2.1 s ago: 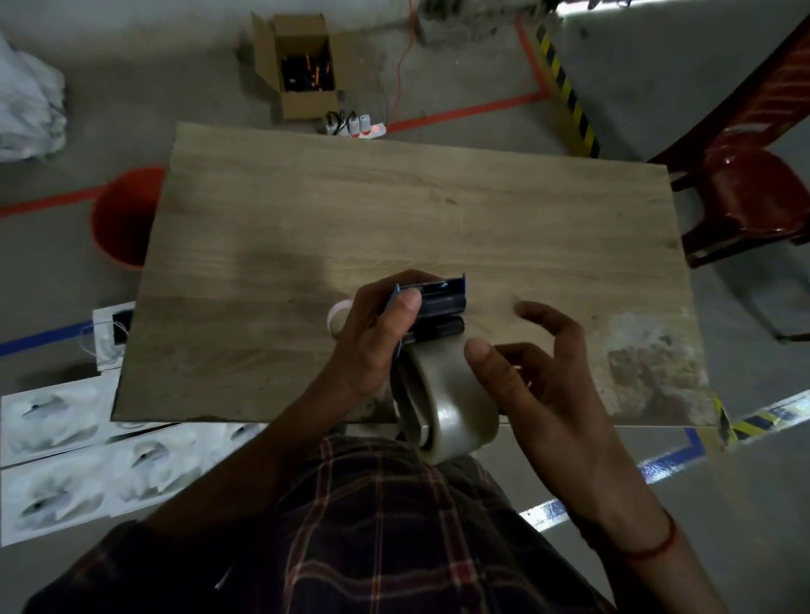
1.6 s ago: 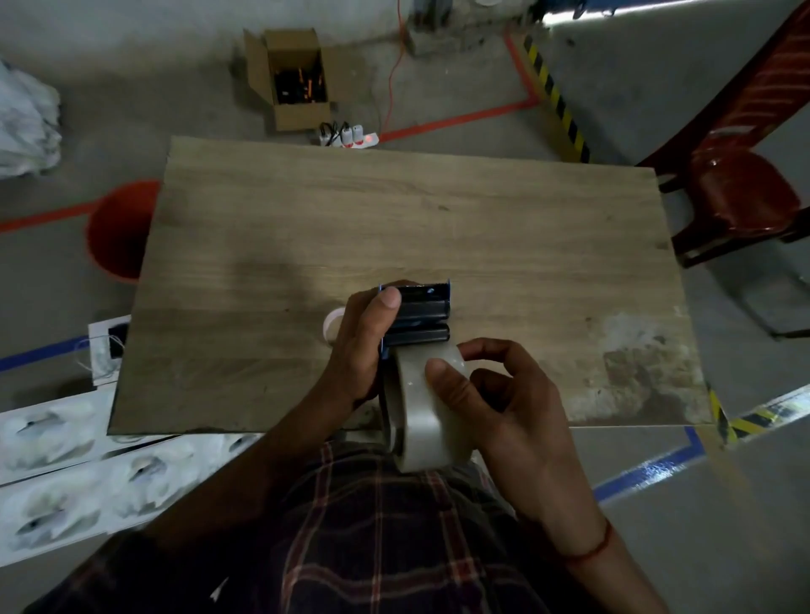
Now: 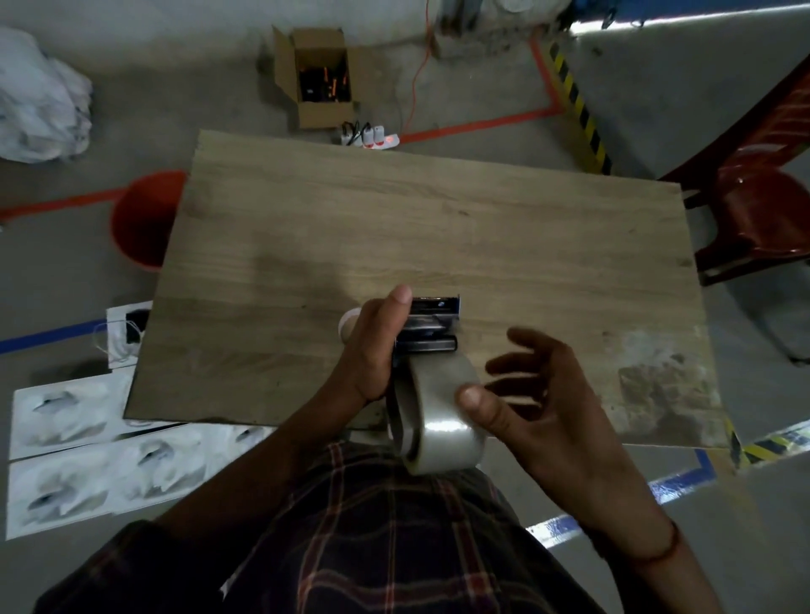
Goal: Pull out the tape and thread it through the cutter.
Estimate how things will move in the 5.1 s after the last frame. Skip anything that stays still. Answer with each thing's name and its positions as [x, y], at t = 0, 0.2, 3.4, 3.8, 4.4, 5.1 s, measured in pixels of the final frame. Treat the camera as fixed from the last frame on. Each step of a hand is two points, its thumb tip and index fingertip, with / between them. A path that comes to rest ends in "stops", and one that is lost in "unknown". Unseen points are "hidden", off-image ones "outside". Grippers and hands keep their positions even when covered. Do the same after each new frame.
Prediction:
blue tape dispenser: hidden [420, 326] [382, 354] [360, 304] [387, 351] [402, 366]
roll of clear packing tape: [435, 411] [435, 406] [463, 337] [479, 384] [483, 413] [472, 427]
right hand: [469, 405]/[504, 327] [450, 390]/[465, 402] [464, 378]/[472, 346] [514, 392]/[487, 371] [506, 360]/[475, 381] [478, 359]/[450, 390]

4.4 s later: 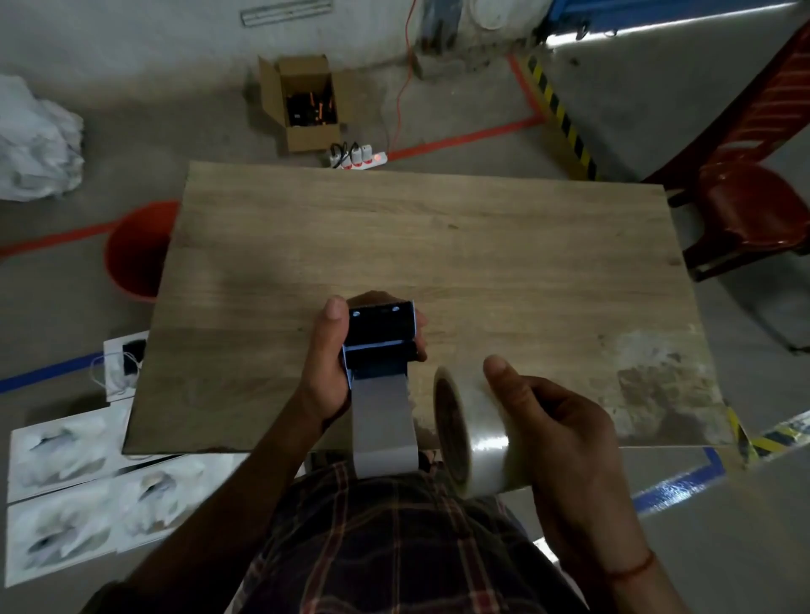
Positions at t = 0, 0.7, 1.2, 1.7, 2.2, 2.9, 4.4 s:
blue tape dispenser: [381, 373] [396, 388] [397, 399] [408, 377] [406, 379] [429, 320] [440, 308]
roll of clear packing tape: [480, 430] [470, 444] [471, 441] [468, 407] [460, 433] [470, 361] [456, 379]
left hand: [357, 291]/[419, 308] [342, 310]/[423, 324] [337, 320]/[428, 327] [365, 298]/[426, 312] [380, 296]/[406, 323] [401, 264]/[415, 294] [453, 360]/[430, 298]
right hand: [497, 376]/[471, 397] [471, 377]/[446, 408] [469, 363]/[449, 398] [452, 323]/[452, 373] [436, 380]/[423, 402] [413, 399]/[434, 342] [456, 333]/[462, 291]

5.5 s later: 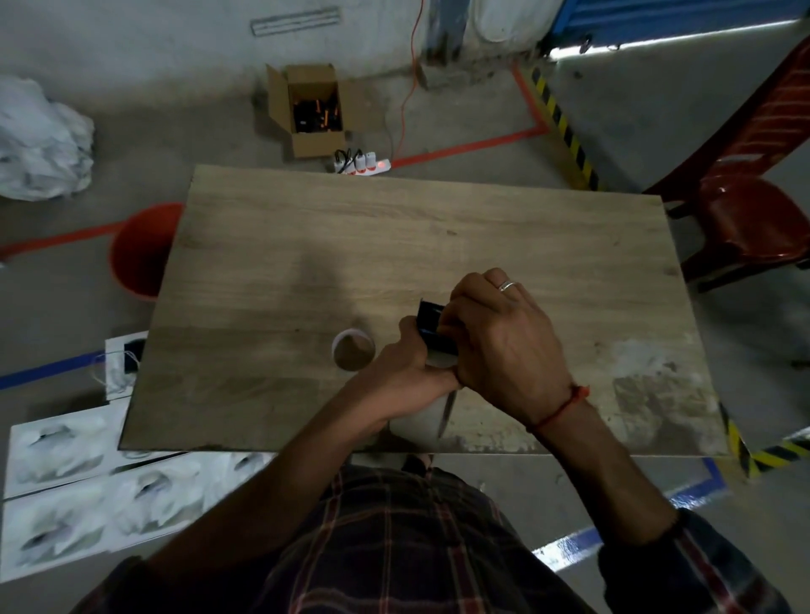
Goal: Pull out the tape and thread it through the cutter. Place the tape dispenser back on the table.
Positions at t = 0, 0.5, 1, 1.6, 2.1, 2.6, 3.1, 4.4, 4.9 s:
blue tape dispenser: [435, 334] [427, 348] [428, 365] [429, 307] [441, 324] [455, 331] [438, 322] hidden hidden
roll of clear packing tape: [421, 411] [412, 418] [405, 435] hidden hidden hidden hidden hidden hidden
left hand: [473, 369]/[437, 330] [454, 388]/[429, 346] [453, 397]/[436, 375] [441, 323]/[434, 328] [460, 333]/[435, 337] [480, 344]/[448, 322] [469, 336]/[437, 319] unknown
right hand: [454, 322]/[459, 327] [434, 335]/[444, 337] [433, 340]/[442, 344] [444, 307]/[444, 313] [474, 289]/[463, 288] [464, 323]/[448, 325] [484, 298]/[488, 268] unknown

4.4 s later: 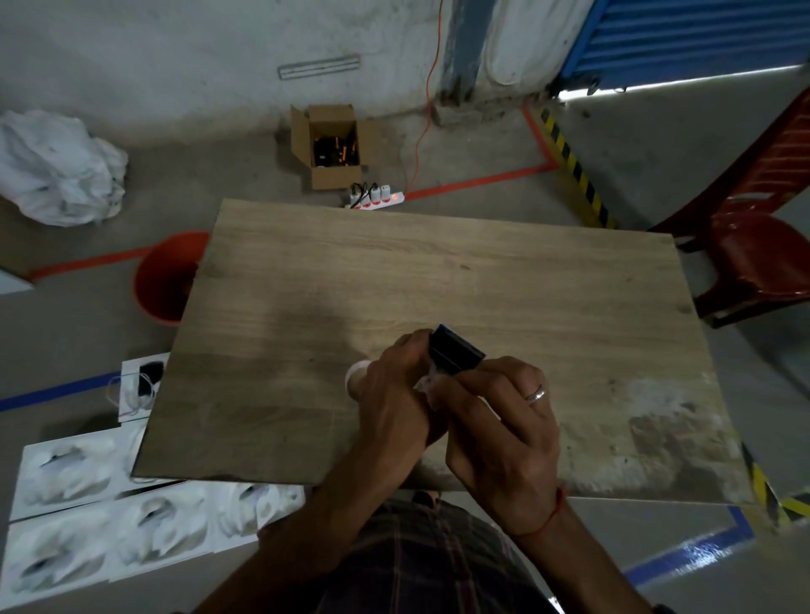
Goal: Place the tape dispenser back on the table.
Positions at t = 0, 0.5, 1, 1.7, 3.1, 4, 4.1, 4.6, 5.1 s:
blue tape dispenser: hidden hidden [461, 363] [459, 324] [439, 372] [462, 364] [461, 362] [474, 374] [471, 379]
roll of clear packing tape: hidden hidden hidden [441, 355] hidden [420, 386] [418, 383] [425, 392] [426, 393]
small scrap of clear tape: hidden hidden hidden [511, 352] hidden [526, 409] stops

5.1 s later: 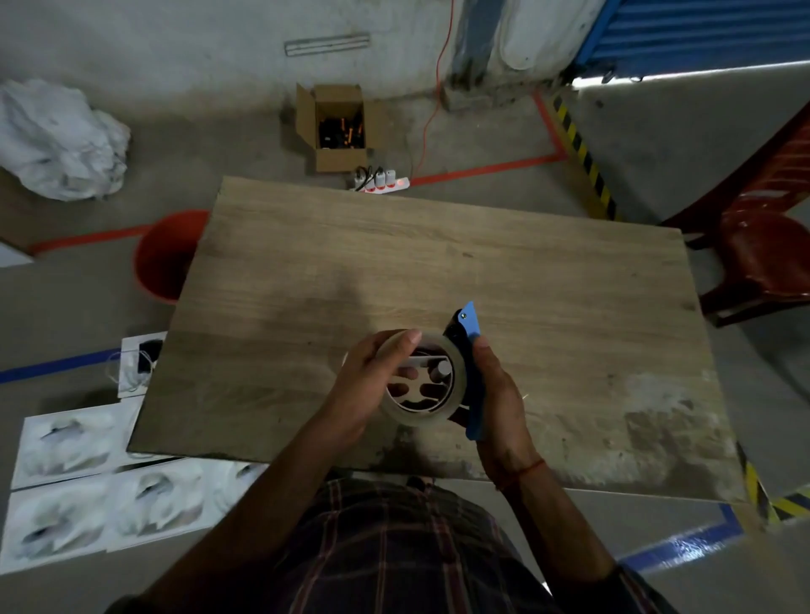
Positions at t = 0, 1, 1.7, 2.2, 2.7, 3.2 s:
blue tape dispenser: [468, 367] [468, 349] [448, 343] [457, 356] stops
small scrap of clear tape: [525, 396] [525, 396] [525, 396] [521, 399] [559, 406] [595, 413]
left hand: [412, 333]/[423, 338] [390, 323]/[415, 341] [381, 404]/[363, 371] [366, 384]/[364, 377] [371, 385]/[374, 377] [366, 405]/[372, 378]
right hand: [482, 341]/[440, 343] [449, 345]/[438, 357] [437, 350]/[440, 352] [501, 417]/[518, 424] [578, 432]/[578, 427] [577, 456]/[585, 447]

